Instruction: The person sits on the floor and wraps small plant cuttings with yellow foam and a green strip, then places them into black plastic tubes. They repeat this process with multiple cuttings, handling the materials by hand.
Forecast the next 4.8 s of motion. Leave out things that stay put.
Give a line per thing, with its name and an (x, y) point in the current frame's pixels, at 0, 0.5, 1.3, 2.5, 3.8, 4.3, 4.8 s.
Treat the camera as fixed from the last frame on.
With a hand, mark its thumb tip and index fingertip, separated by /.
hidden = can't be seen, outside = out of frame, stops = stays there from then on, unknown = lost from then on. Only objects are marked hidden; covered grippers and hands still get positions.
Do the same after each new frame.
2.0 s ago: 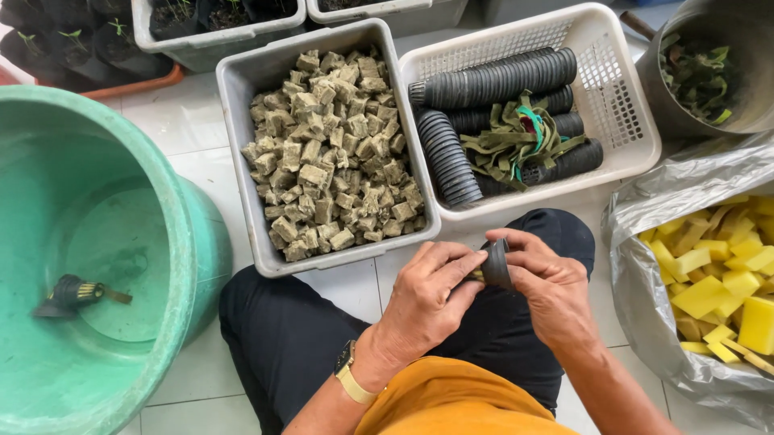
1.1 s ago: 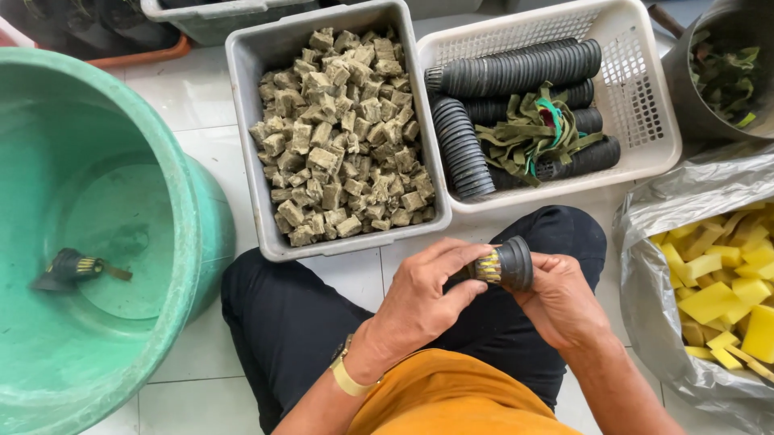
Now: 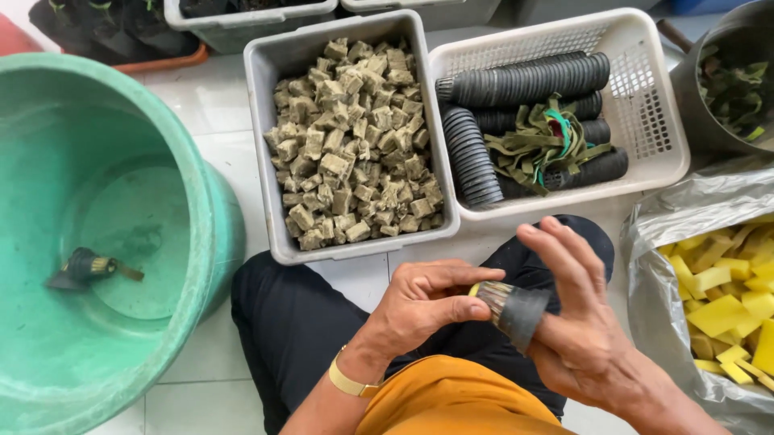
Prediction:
black net pot with foam and wick: (510, 309) (477, 303) (500, 290) (486, 297) hidden hidden hidden
left hand: (483, 314)/(497, 281) (447, 297)/(468, 270) (471, 312)/(477, 256) (488, 308)/(498, 263) (76, 252)/(67, 246) unknown
right hand: (528, 321)/(504, 303) (507, 349)/(512, 304) (502, 323)/(513, 276) (494, 332)/(504, 287) (544, 298)/(574, 245) (758, 334)/outside outside

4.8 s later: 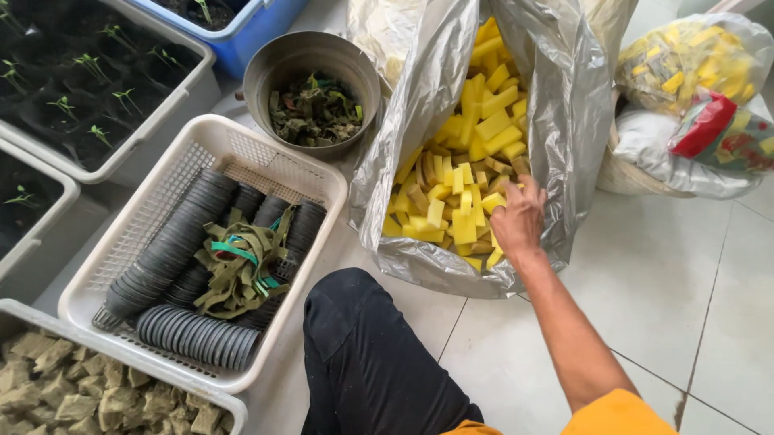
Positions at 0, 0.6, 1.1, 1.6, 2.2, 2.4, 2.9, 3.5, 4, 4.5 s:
yellow foam piece: hidden (396, 264) outside outside outside outside outside outside outside outside
bundle of green fabric strips: (243, 263) (243, 263) (243, 263) (201, 280) (175, 283) (175, 283) (190, 269) (182, 242) (200, 254) (179, 270)
right hand: (503, 206)/(501, 187) (414, 258)/(405, 232) (259, 362)/(252, 351) (188, 258)/(179, 253) (223, 326)/(200, 320) (225, 313)/(204, 310) (215, 254)/(201, 233) (212, 230)/(207, 234) (246, 215)/(245, 212) (240, 240)/(222, 216)

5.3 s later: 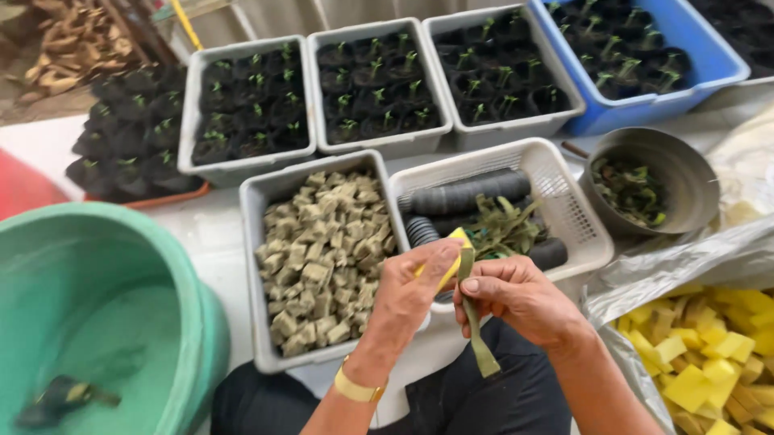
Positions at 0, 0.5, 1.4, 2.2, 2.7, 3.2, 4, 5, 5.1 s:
yellow foam piece: (447, 257) (425, 252) (426, 267) (420, 265) (469, 282) (470, 274) (446, 277) (388, 266) (381, 262)
single green fabric strip: (473, 314) (433, 271) (432, 267) (464, 257) (495, 286) (481, 308) (484, 293) (406, 297) (402, 291)
left hand: (443, 256)/(452, 243) (418, 241)/(431, 235) (416, 249)/(432, 244) (407, 251)/(418, 246) (492, 303)/(490, 289) (475, 283)/(486, 280) (452, 292)/(465, 259) (392, 276)/(393, 256) (386, 270)/(388, 255)
right hand: (472, 281)/(464, 295) (464, 308)/(452, 304) (499, 312)/(483, 297) (526, 270)/(520, 258) (512, 278)/(503, 262) (500, 296)/(494, 280) (500, 291)/(494, 275) (409, 264)/(404, 258) (398, 260)/(397, 256)

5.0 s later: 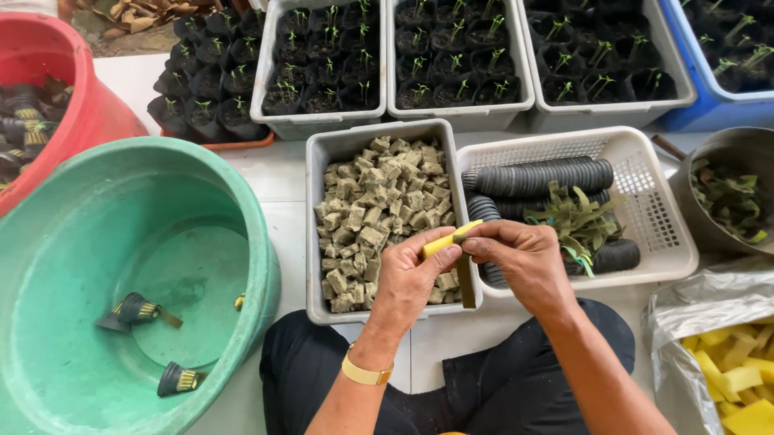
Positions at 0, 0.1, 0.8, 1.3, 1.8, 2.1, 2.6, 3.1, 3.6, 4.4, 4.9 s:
yellow foam piece: (451, 238) (444, 233) (370, 276) (334, 294) (333, 293) (332, 293) (331, 295) (348, 264) (443, 271) (487, 313) (495, 317)
single green fabric strip: (464, 273) (461, 266) (382, 302) (341, 316) (339, 317) (338, 316) (336, 319) (353, 297) hidden hidden (499, 343)
rockwool cube: hidden hidden hidden hidden (399, 218) (410, 230) (402, 235) (407, 249) (460, 289) (502, 318) (512, 321)
left hand: (455, 249)/(458, 229) (449, 242)/(452, 227) (374, 284)/(376, 271) (334, 301)/(335, 289) (334, 299)/(334, 287) (333, 299)/(334, 287) (332, 301)/(333, 288) (352, 282)/(355, 270) (440, 298)/(438, 277) (482, 334)/(480, 295) (473, 337)/(488, 308)
right hand: (474, 240)/(468, 233) (462, 234)/(462, 229) (381, 288)/(375, 272) (413, 195)/(410, 182) (406, 225)/(407, 214) (417, 234)/(417, 229) (409, 242)/(406, 230) (421, 254)/(413, 236) (465, 315)/(468, 271) (526, 327)/(521, 297) (529, 333)/(525, 307)

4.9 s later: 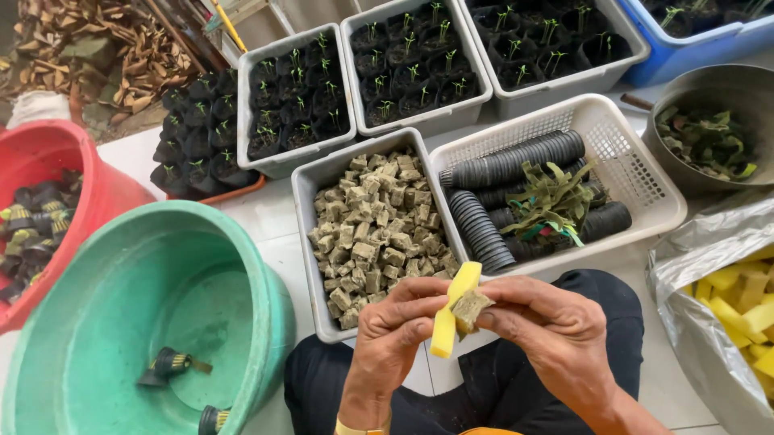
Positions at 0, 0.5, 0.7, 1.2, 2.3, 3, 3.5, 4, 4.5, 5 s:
yellow foam piece: (453, 308) (454, 308) (456, 314) (455, 317) (457, 334) (456, 320) (456, 325) (519, 292) (565, 273) (529, 227)
single green fabric strip: (462, 331) (472, 342) (476, 345) (485, 339) hidden hidden hidden (499, 315) (539, 293) (509, 248)
rockwool cube: (470, 308) (473, 304) (470, 304) (452, 307) (460, 329) (460, 311) (464, 316) (529, 286) (577, 268) (541, 220)
stack of black net pots: (480, 231) (480, 231) (480, 231) (480, 231) (480, 231) (480, 231) (480, 231) (480, 231) (461, 224) (483, 220)
left hand: (430, 330)/(442, 301) (430, 323)/(444, 293) (437, 329)/(449, 295) (461, 337)/(448, 283) (464, 355)/(458, 311) (459, 333)/(454, 305) (460, 335)/(453, 311) (473, 298)/(473, 269) (482, 275)/(501, 234) (503, 246)/(487, 195)
right hand: (492, 316)/(485, 292) (496, 309)/(491, 290) (496, 304)/(489, 290) (473, 317)/(469, 299) (478, 341)/(465, 315) (475, 327)/(467, 315) (469, 339)/(460, 320) (529, 306)/(524, 296) (577, 282)/(577, 272) (543, 236)/(539, 231)

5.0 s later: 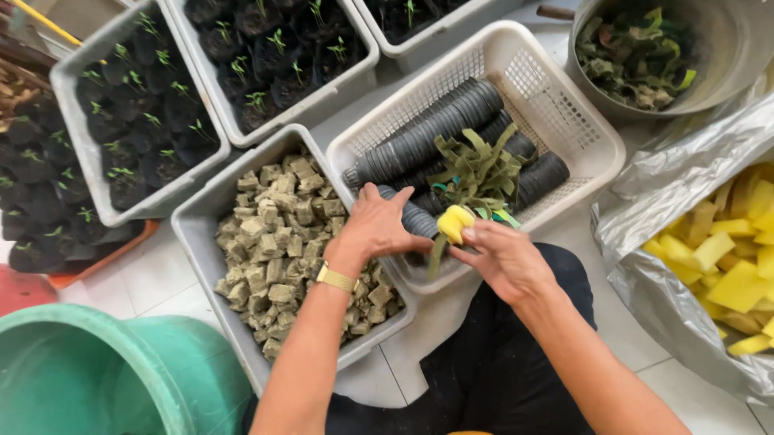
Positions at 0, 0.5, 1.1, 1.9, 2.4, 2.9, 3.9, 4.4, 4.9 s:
yellow foam piece: (455, 224) (455, 234) (467, 303) (492, 307) (464, 394) (419, 382) (422, 371) (440, 355) (438, 346)
single green fabric strip: (437, 254) (440, 268) (447, 337) (467, 342) (427, 393) hidden hidden hidden hidden
rockwool cube: (466, 213) (464, 222) (480, 252) (504, 295) (491, 401) (436, 379) (436, 373) (442, 350) (441, 340)
stack of black net pots: (409, 215) (422, 223) (431, 267) (407, 280) stops
single black net pot: hidden hidden hidden (425, 338) (408, 386) (398, 400) (405, 390) (431, 375) (423, 358)
left hand: (431, 252)/(407, 186) (450, 263)/(424, 208) (453, 331)/(446, 256) (415, 341)/(415, 328) (391, 373)/(388, 359) (379, 385)/(378, 370) (386, 379)/(385, 364) (402, 371)/(405, 357) (398, 395)/(385, 368)
right hand: (471, 232)/(467, 225) (474, 242)/(467, 237) (486, 313)/(472, 297) (510, 322)/(503, 307) (474, 401)/(481, 385) (437, 393)/(432, 375) (441, 387)/(438, 371) (453, 368)/(446, 348) (455, 349)/(446, 338)

